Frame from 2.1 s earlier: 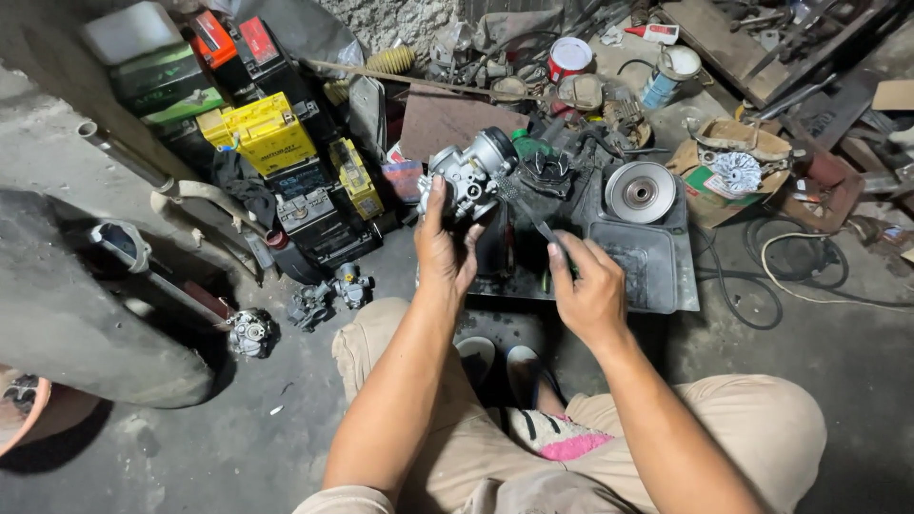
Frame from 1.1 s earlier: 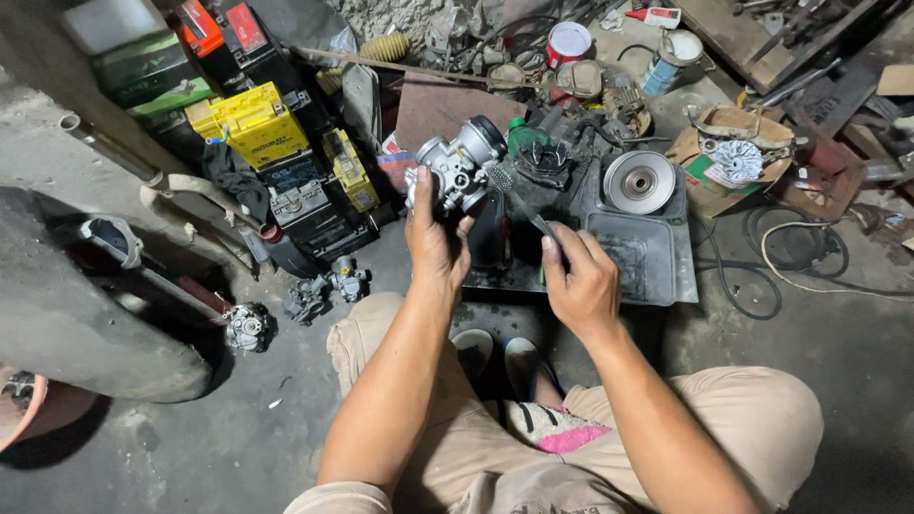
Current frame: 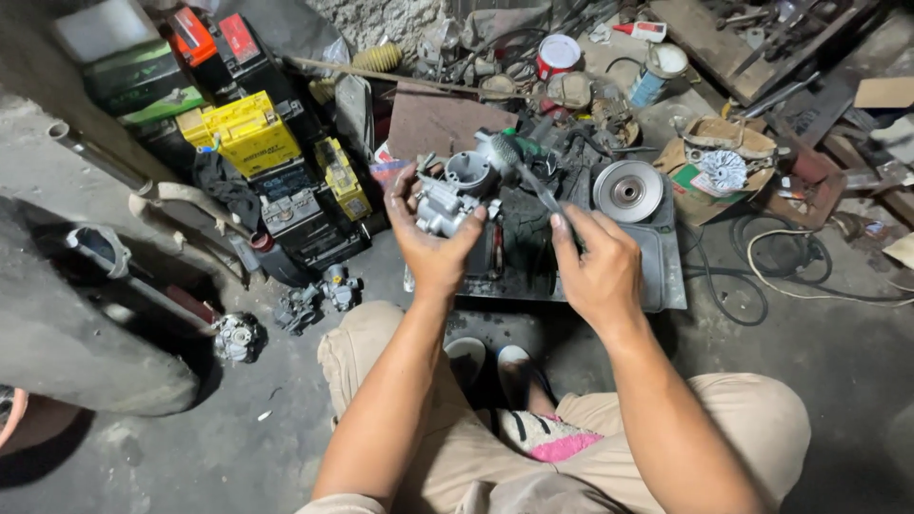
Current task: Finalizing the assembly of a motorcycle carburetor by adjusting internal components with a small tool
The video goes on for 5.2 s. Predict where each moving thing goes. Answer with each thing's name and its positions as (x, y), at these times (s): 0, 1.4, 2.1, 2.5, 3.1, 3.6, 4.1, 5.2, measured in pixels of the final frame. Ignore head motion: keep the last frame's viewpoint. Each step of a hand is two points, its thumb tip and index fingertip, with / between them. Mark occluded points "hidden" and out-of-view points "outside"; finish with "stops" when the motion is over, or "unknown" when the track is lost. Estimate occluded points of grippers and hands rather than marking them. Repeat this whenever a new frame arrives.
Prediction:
silver carburetor with black cap: (464, 184) (502, 190) (496, 192) (495, 191) (469, 177) (457, 171) (459, 172) (471, 172)
green-handled toothbrush: (540, 193) (571, 175) (552, 181) (561, 193) (555, 190) (552, 201) (542, 215) (552, 210)
left hand: (478, 211)/(404, 171) (524, 246)/(477, 179) (504, 236)/(454, 168) (500, 233)/(451, 165) (474, 212)/(406, 160) (452, 193)/(402, 160) (424, 174)/(438, 173) (470, 195)/(433, 165)
right hand: (555, 218)/(557, 207) (597, 191)/(606, 173) (584, 203)/(578, 189) (589, 221)/(587, 208) (578, 211)/(576, 199) (570, 215)/(566, 203) (554, 227)/(550, 214) (557, 220)/(554, 207)

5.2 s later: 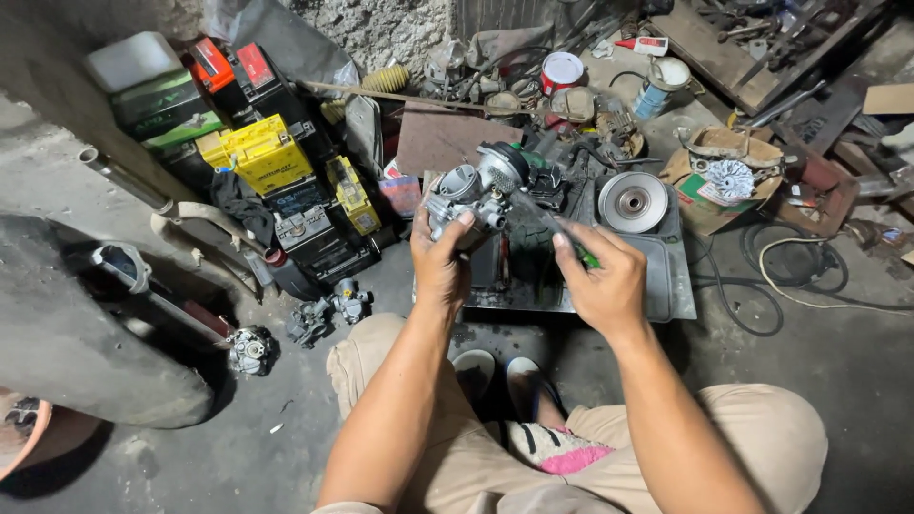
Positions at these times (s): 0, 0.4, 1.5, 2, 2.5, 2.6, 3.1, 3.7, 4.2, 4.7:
green-handled toothbrush: (551, 224) (552, 218) (548, 205) (547, 206) (549, 206) (552, 205) (551, 210) (552, 216) (547, 237) (556, 229)
left hand: (472, 211)/(436, 182) (484, 222)/(427, 182) (495, 232)/(430, 177) (488, 227)/(427, 181) (493, 229)/(428, 181) (497, 232)/(430, 178) (483, 220)/(433, 185) (488, 223)/(426, 175) (505, 236)/(450, 175) (501, 246)/(480, 182)
right hand: (556, 234)/(553, 222) (570, 238)/(568, 228) (565, 226)/(565, 215) (572, 233)/(572, 222) (566, 230)/(565, 218) (569, 227)/(569, 212) (568, 232)/(565, 219) (569, 236)/(567, 227) (567, 259)/(568, 261) (591, 240)/(595, 242)

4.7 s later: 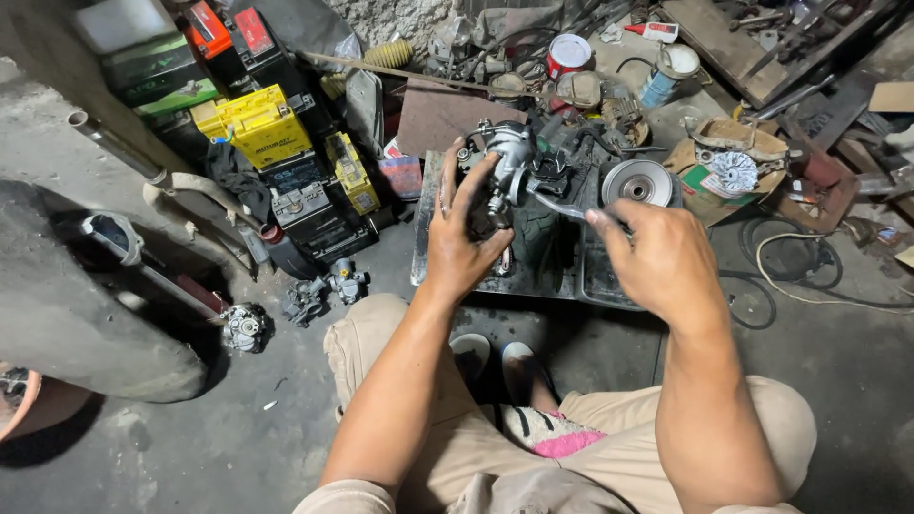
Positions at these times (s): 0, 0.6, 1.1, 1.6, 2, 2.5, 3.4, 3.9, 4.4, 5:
silver carburetor with black cap: (500, 167) (497, 178) (508, 177) (505, 180) (508, 181) (490, 177) (485, 176) stops
green-handled toothbrush: (566, 210) (568, 219) (573, 213) (580, 217) (581, 206) (595, 175) (554, 198) (551, 196) (552, 181) (547, 185)
left hand: (508, 225)/(492, 157) (505, 227)/(472, 153) (510, 237)/(507, 160) (511, 232)/(497, 157) (510, 237)/(501, 163) (506, 209)/(456, 149) (503, 211)/(447, 140) (500, 211)/(442, 142) (498, 208)/(434, 146) (504, 210)/(442, 144)
right hand: (602, 221)/(605, 224) (581, 245)/(594, 246) (599, 215)/(612, 224) (594, 237)/(606, 233) (615, 209)/(628, 214) (621, 193)/(640, 195) (574, 215)/(573, 212) (564, 213)/(569, 204) (565, 199)/(571, 189) (565, 205)/(571, 196)

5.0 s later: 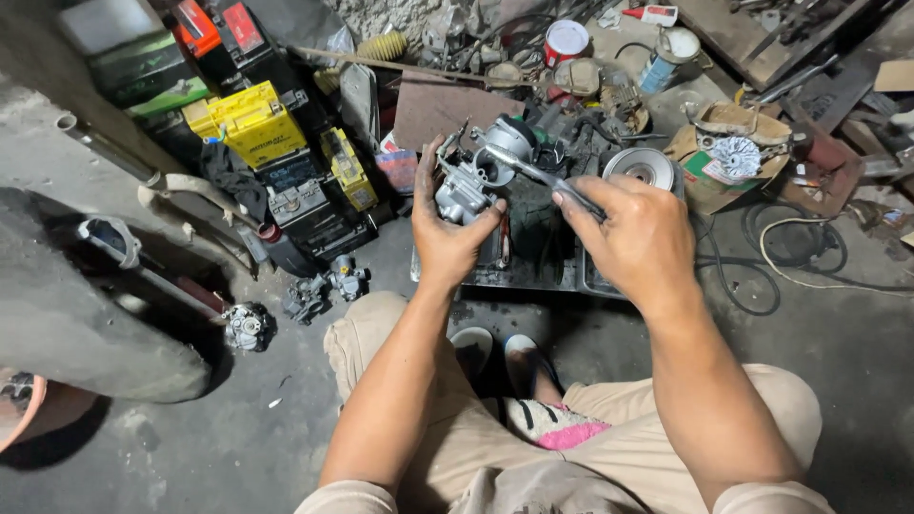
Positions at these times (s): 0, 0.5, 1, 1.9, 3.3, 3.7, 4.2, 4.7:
right hand: (565, 199)/(571, 189) (568, 196)/(572, 186) (569, 196)/(573, 187) (570, 194)/(575, 186) (566, 213)/(569, 203) (571, 217)/(579, 207) (565, 218)/(572, 209) (564, 216)/(578, 202)

